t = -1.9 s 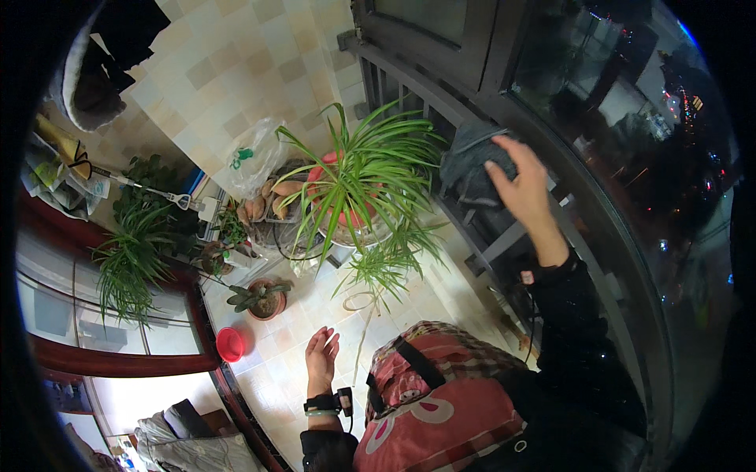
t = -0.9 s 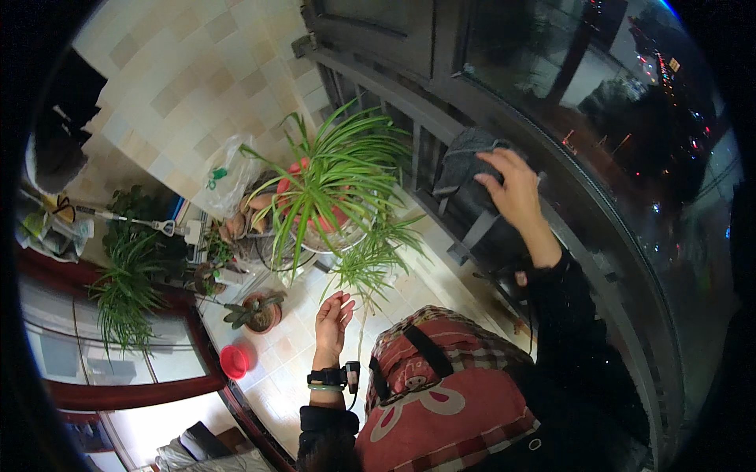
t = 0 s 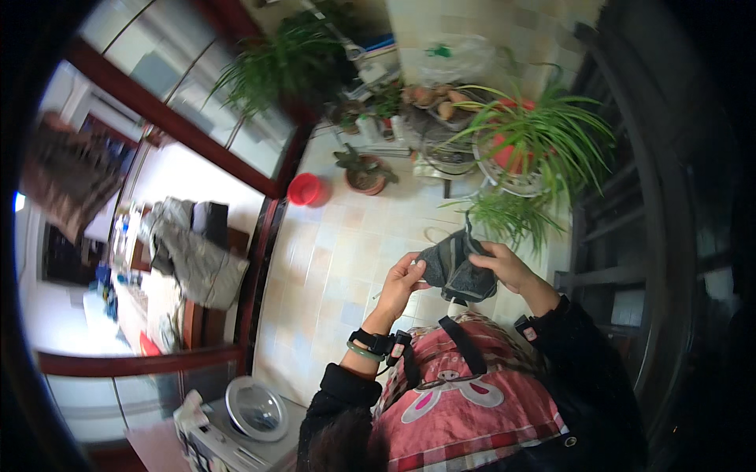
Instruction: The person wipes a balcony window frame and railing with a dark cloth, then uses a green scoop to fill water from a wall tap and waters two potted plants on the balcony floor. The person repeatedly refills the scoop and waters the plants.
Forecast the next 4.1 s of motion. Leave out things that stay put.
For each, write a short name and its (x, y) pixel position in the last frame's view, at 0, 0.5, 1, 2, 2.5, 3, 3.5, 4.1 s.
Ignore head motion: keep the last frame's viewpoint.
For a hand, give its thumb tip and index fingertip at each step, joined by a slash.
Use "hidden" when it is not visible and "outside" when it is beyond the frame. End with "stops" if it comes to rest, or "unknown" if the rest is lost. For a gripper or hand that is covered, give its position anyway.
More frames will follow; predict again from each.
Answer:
dark grey cloth: (457, 267) (320, 379) (295, 452) outside outside outside outside outside
left hand: (423, 262)/(429, 257) (327, 374)/(327, 367) (333, 453)/(319, 448) outside outside outside outside outside
right hand: (472, 255)/(465, 254) (325, 346)/(332, 353) (278, 426)/(293, 426) outside outside outside outside outside

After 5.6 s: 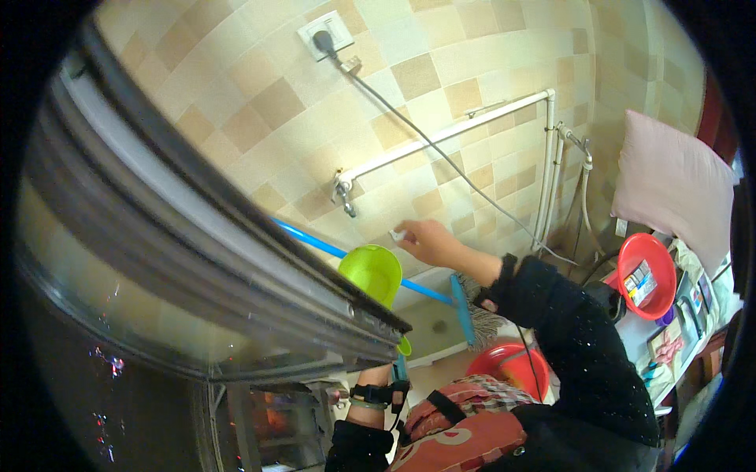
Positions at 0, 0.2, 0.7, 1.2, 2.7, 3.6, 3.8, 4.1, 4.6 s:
green plastic scoop: (371, 275) (359, 256) (362, 230) (370, 231) (374, 239) (381, 247) (385, 248) (383, 249) (377, 253)
dark-framed window sash: (201, 260) (201, 260) (201, 260) (201, 260) (188, 273) (188, 423) (186, 426) (179, 430) (168, 427)
left hand: (379, 315)/(386, 314) (370, 299)/(379, 300) (367, 284)/(377, 280) (369, 285)/(381, 279) (386, 275)/(396, 273) (391, 264)/(397, 258) stops
right hand: (399, 246)/(399, 235) (362, 210)/(364, 191) (344, 195)/(338, 182) (346, 188)/(340, 178) (386, 343)/(409, 341) (382, 433)/(398, 426) (386, 441)/(401, 432) (393, 441)/(402, 433) (415, 277)/(420, 287)

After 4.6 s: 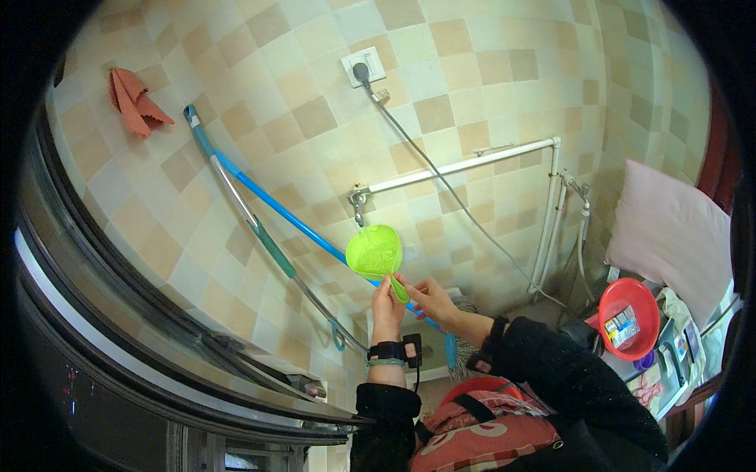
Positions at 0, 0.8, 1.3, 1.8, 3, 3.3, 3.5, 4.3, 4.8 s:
green plastic scoop: (374, 254) (376, 261) (382, 257) (378, 261) (380, 255) (388, 256) (393, 256) (401, 262) (412, 250)
dark-framed window sash: (159, 348) (159, 348) (159, 348) (130, 253) (91, 241) (93, 244) (99, 235) (124, 187) (205, 317)
left hand: (386, 277)/(392, 275) (388, 283)/(401, 281) (400, 318)/(406, 313) (345, 391)/(350, 384) unknown
right hand: (405, 285)/(409, 296) (391, 283)/(391, 288) (394, 274)/(397, 280) (385, 272)/(390, 276) (386, 267)/(389, 270) (393, 267)/(395, 269) (398, 267)/(400, 269) (407, 275)/(410, 276) (418, 267)/(420, 270)

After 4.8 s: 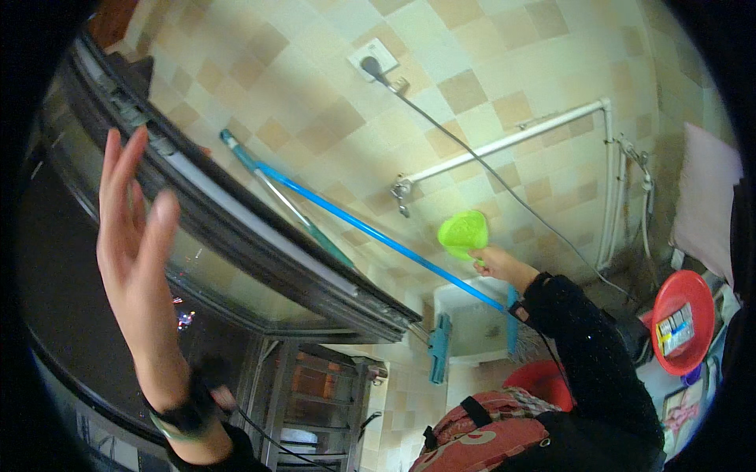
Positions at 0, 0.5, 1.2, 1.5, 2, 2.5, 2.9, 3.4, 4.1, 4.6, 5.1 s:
green plastic scoop: (463, 235) (440, 251) (429, 239) (428, 240) (427, 250) (452, 257) (505, 309) (578, 449) hidden hidden hidden
left hand: (168, 206)/(142, 144) (447, 332)/(456, 325) (437, 270)/(444, 266) (432, 275)/(438, 269) (430, 281)/(437, 276) (446, 298)/(453, 293) (485, 354)/(497, 347) outside/(537, 468) outside unknown
right hand: (469, 252)/(472, 254) (451, 267)/(456, 273) (438, 252)/(449, 257) (423, 205)/(426, 183) (400, 226)/(394, 199) (465, 273)/(492, 261) (512, 333)/(535, 313) outside/(599, 454) unknown

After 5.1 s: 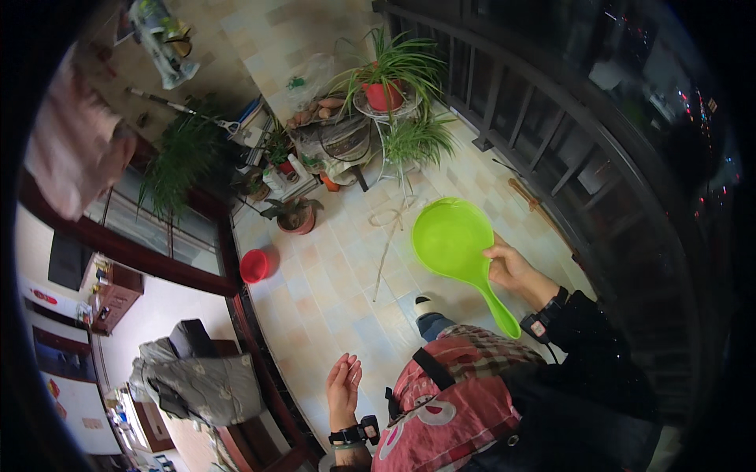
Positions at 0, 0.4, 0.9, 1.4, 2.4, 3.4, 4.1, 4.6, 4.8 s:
green plastic scoop: (454, 241) (443, 165) (430, 104) (445, 90) (425, 83) (418, 75) (420, 78) (419, 75) (417, 72)
left hand: (343, 365)/(346, 356) (324, 254)/(330, 250) (330, 138)/(335, 135) (405, 114)/(414, 108) (393, 78)/(395, 73) (390, 76)/(392, 72) stops
right hand: (488, 253)/(473, 229) (471, 177)/(466, 163) (444, 111)/(451, 108) (456, 94)/(466, 95) (433, 86)/(446, 89) (424, 72)/(445, 80) (427, 75)/(447, 82) (425, 72)/(447, 78) (423, 69)/(444, 74)

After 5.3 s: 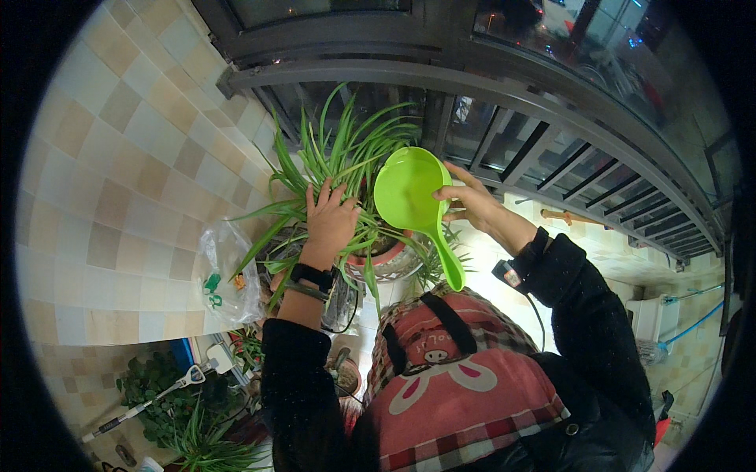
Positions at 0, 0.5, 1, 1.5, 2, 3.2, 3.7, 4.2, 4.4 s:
green plastic scoop: (412, 190) (411, 189) (410, 187) (408, 185) (407, 183) (405, 185) (406, 185) (421, 176) (431, 182)
right hand: (438, 196)/(445, 167) (436, 194)/(443, 163) (429, 193)/(439, 160) (426, 192)/(437, 154) (424, 190)/(433, 150) (422, 193)/(430, 149) (435, 192)/(436, 162) (453, 182)/(451, 160) (467, 187)/(456, 162)

